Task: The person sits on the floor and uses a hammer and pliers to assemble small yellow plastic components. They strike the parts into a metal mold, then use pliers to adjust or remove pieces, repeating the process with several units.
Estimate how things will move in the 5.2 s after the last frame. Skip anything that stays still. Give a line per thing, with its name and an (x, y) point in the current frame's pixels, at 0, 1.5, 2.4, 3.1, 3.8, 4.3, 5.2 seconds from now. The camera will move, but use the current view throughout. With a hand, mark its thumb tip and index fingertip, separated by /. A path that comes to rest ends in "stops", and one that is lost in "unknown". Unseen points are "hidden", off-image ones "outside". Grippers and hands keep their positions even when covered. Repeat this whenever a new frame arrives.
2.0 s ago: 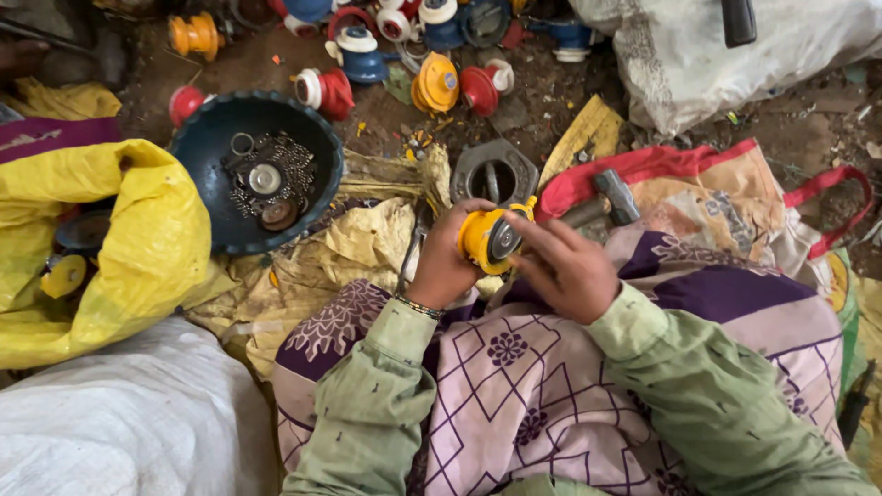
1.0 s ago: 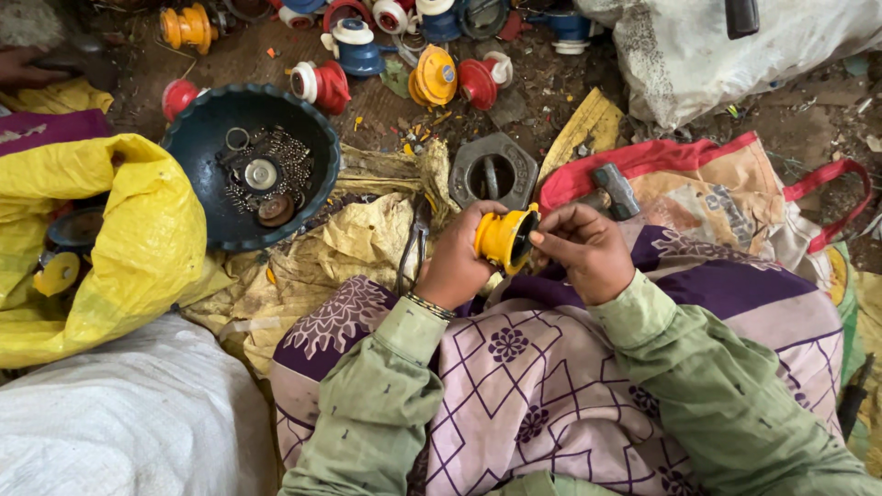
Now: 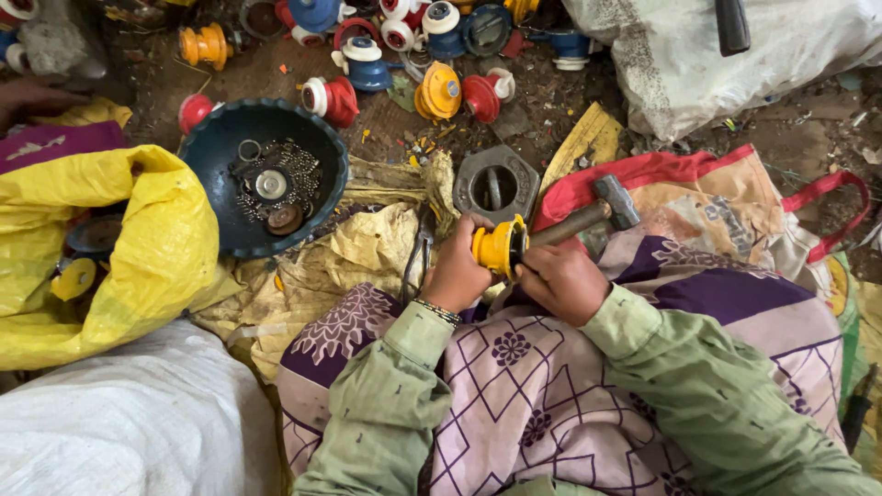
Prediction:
yellow plastic regulator housing: (499, 247) (485, 250) (489, 254) (456, 216) (460, 202) (518, 243) (519, 252)
black round diaphragm disc: (517, 248) (497, 264) (531, 261) (589, 193) (325, 145) (277, 181) (277, 181)
left hand: (510, 265)/(490, 226) (463, 213)/(473, 224) (484, 219)/(489, 229) (427, 203)/(443, 205) (435, 188)/(444, 190) (493, 214)/(498, 210) (417, 165)/(404, 165)
right hand: (522, 271)/(533, 272) (500, 296)/(511, 292) (514, 252)/(526, 242) (622, 167)/(602, 172) (545, 110)/(548, 89) (524, 234)/(517, 221) (504, 252)/(531, 222)

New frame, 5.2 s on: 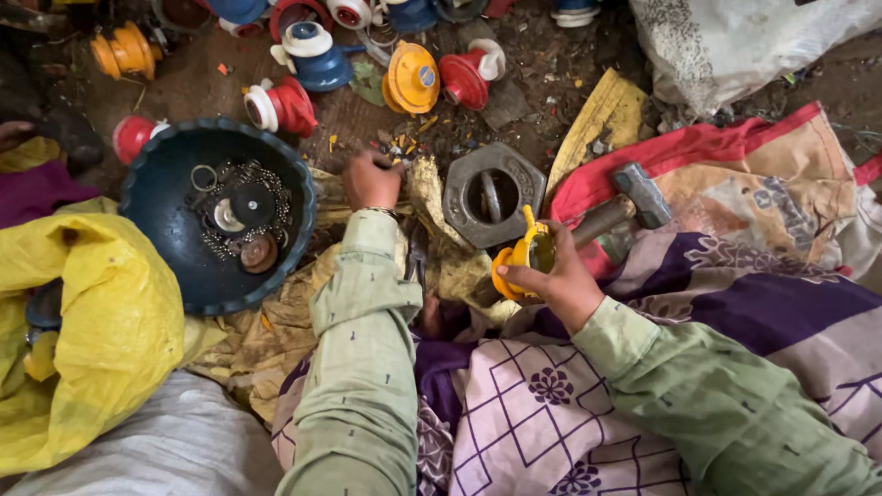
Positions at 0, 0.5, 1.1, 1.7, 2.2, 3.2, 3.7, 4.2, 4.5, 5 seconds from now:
small yellow plastic scraps: (397, 146) (422, 131) (345, 142) (357, 179) (330, 194) (420, 209) hidden hidden hidden hidden
left hand: (402, 160)/(388, 162) (430, 134)/(422, 119) (342, 127)/(335, 125) (340, 175)/(344, 166) (343, 186)/(331, 177) (407, 198)/(407, 203) outside (200, 250)/(188, 244) (423, 235)/(387, 198) (352, 233)/(354, 281)

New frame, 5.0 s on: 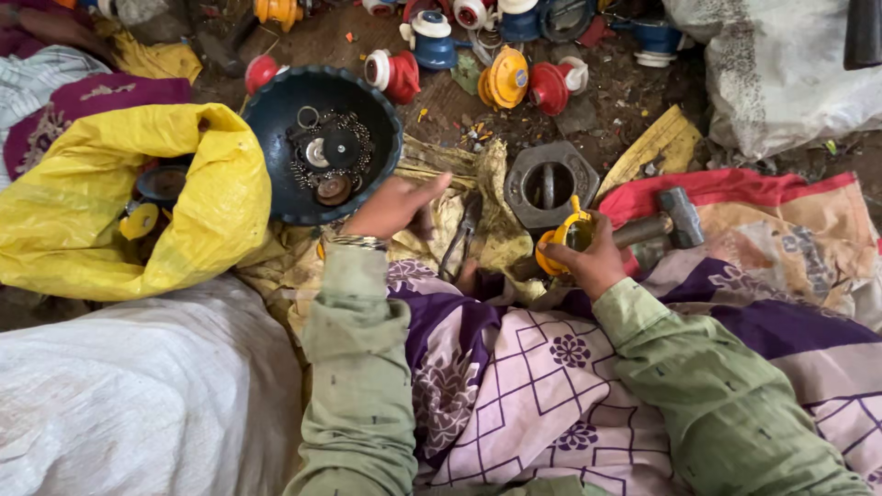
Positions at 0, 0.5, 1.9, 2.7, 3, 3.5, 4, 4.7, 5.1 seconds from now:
yellow plastic regulator housing: (566, 242) (566, 239) (599, 200) (614, 198) (604, 193) (605, 205) (561, 162) (531, 202) (523, 204)
metal pliers: (462, 234) (462, 234) (487, 224) (556, 248) (548, 224) (551, 235) (512, 211) (512, 229) (511, 233)
left hand: (435, 178)/(421, 224) (423, 161)/(418, 154) (496, 221)/(513, 203) (556, 250)/(576, 240) (557, 240)/(548, 229) (540, 256)/(540, 260) (531, 261)/(498, 248) (505, 263)/(497, 254) (498, 258)/(498, 251)
right hand: (544, 246)/(583, 214) (547, 239)/(580, 211) (661, 187)/(611, 177) (695, 190)/(645, 203) (711, 183)/(658, 196) (683, 181)/(623, 176) (673, 188)/(652, 182) (607, 228)/(606, 222) (583, 266)/(597, 254)

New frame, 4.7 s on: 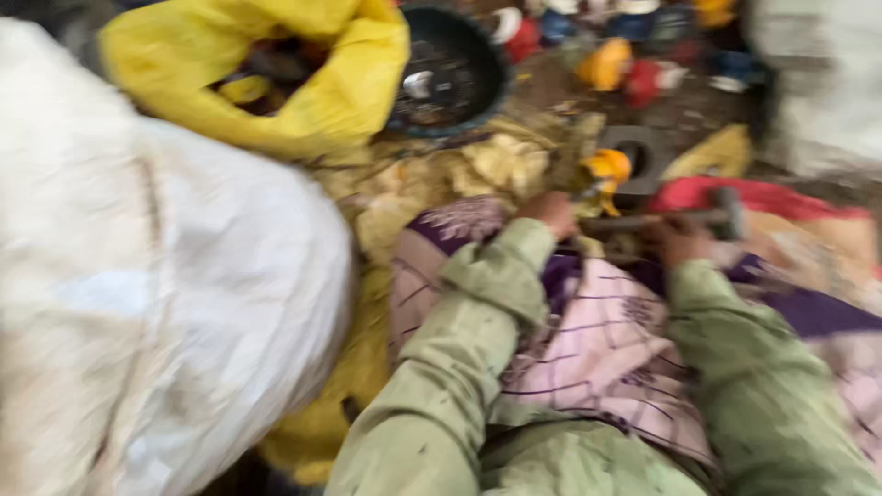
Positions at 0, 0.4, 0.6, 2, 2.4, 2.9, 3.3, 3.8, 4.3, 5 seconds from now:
yellow plastic regulator housing: (604, 175) (597, 175) (599, 173) (645, 197) (647, 216) (646, 218) (648, 214) (629, 180) (603, 173) (605, 169)
metal pliers: (579, 197) (577, 200) (582, 197) (595, 221) (589, 228) (596, 230) (604, 226) (584, 202) (565, 193) (563, 193)
small metal piece: (721, 161) (721, 161) (721, 161) (721, 161) (721, 161) (721, 161) (721, 161) (726, 165) (730, 168) (757, 122)
left hand: (567, 224)/(559, 218) (563, 219)/(560, 215) (561, 215)/(560, 211) (596, 248)/(568, 244) (592, 242)/(556, 249) (597, 260)/(568, 249) (600, 267)/(571, 248) (583, 211)/(549, 215) (557, 208)/(534, 215) (563, 206)/(537, 219)
right hand: (653, 218)/(650, 215) (626, 247)/(638, 241) (618, 246)/(626, 237) (701, 177)/(663, 180) (678, 180)/(651, 182) (667, 185)/(645, 186) (672, 186)/(649, 188) (663, 185)/(665, 179) (723, 164)/(729, 166) (762, 131)/(756, 132)

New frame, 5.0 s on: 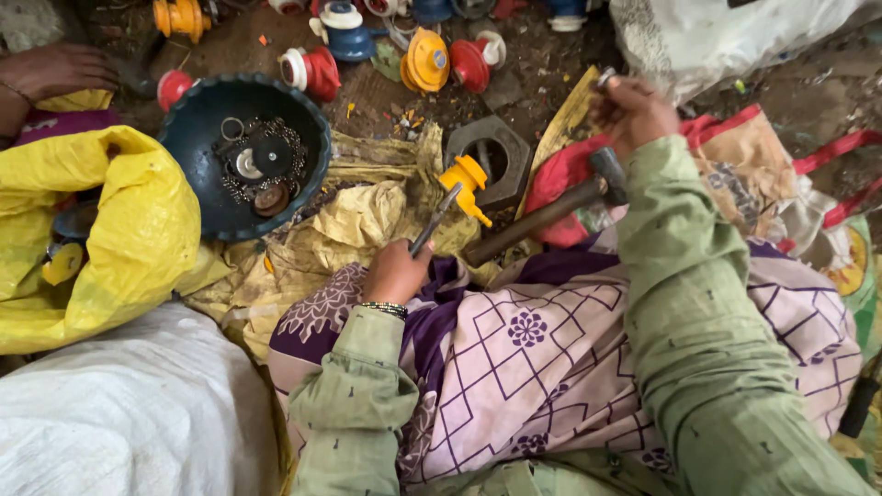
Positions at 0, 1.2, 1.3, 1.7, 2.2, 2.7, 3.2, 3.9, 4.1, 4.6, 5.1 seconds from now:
yellow plastic regulator housing: (464, 185) (467, 181) (467, 179) (466, 184) (465, 179) (471, 186) (473, 189) (484, 182) (491, 159) (493, 178) (485, 175)
metal pliers: (430, 227) (449, 212) (451, 210) (451, 212) (478, 219) (490, 245) (488, 249) (493, 237) (503, 218) (504, 227) (490, 218)
small orange-yellow plastic shard: (267, 263) (267, 263) (267, 263) (267, 263) (267, 263) hidden hidden (210, 246) hidden hidden hidden
left hand: (432, 244)/(415, 262) (444, 242)/(439, 243) (447, 241)/(437, 248) (454, 243)/(440, 254) (486, 273)/(483, 263) (299, 230)/(298, 235) (279, 250)/(272, 255) (260, 242)/(231, 238) (119, 213)/(62, 213) (472, 230)/(457, 199) (499, 277)/(473, 237)
right hand: (616, 84)/(612, 86) (589, 115)/(572, 124) (546, 101)/(521, 99) (438, 188)/(437, 137) (486, 240)/(474, 250) (485, 245)/(470, 261) (485, 250)/(475, 267) (491, 239)/(477, 255) (500, 224)/(487, 241) (500, 234)/(491, 245) (494, 240)/(490, 246)

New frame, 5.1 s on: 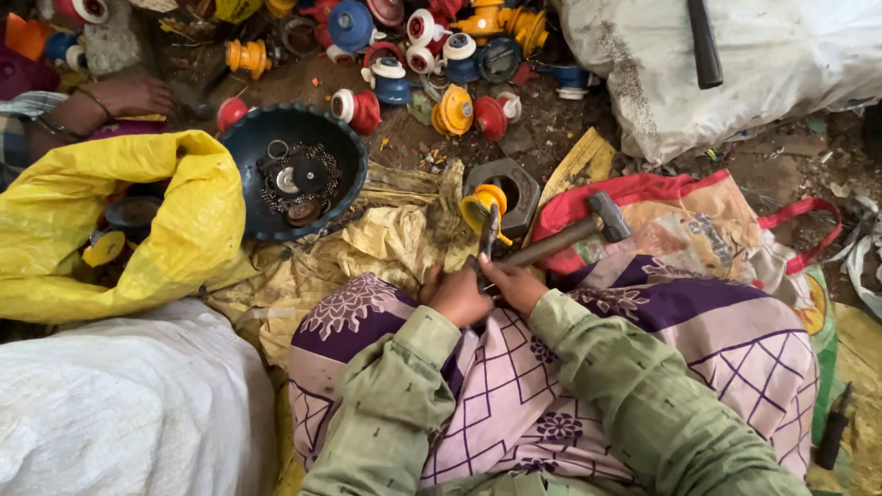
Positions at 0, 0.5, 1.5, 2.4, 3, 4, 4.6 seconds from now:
yellow plastic regulator housing: (484, 209) (480, 207) (534, 243) (474, 215) (474, 212) (475, 209) (476, 222)
metal pliers: (487, 248) (468, 240) (486, 259) (441, 238) (445, 238) (448, 231) (452, 236)
hammer with wooden handle: (573, 233) (573, 233) (573, 233) (573, 233) (612, 209) (534, 210) (505, 213)
left hand: (492, 299)/(470, 263) (476, 253)/(453, 267) (486, 283)/(458, 280) (430, 263)/(418, 260) (435, 261)/(424, 262) (428, 252)/(427, 255) (433, 252)/(432, 256)
right hand: (490, 268)/(485, 276) (491, 259)/(482, 270) (544, 211)/(532, 201) (542, 240)/(552, 260) (611, 213)/(606, 221) (528, 254)/(553, 245) (504, 259)/(522, 249)

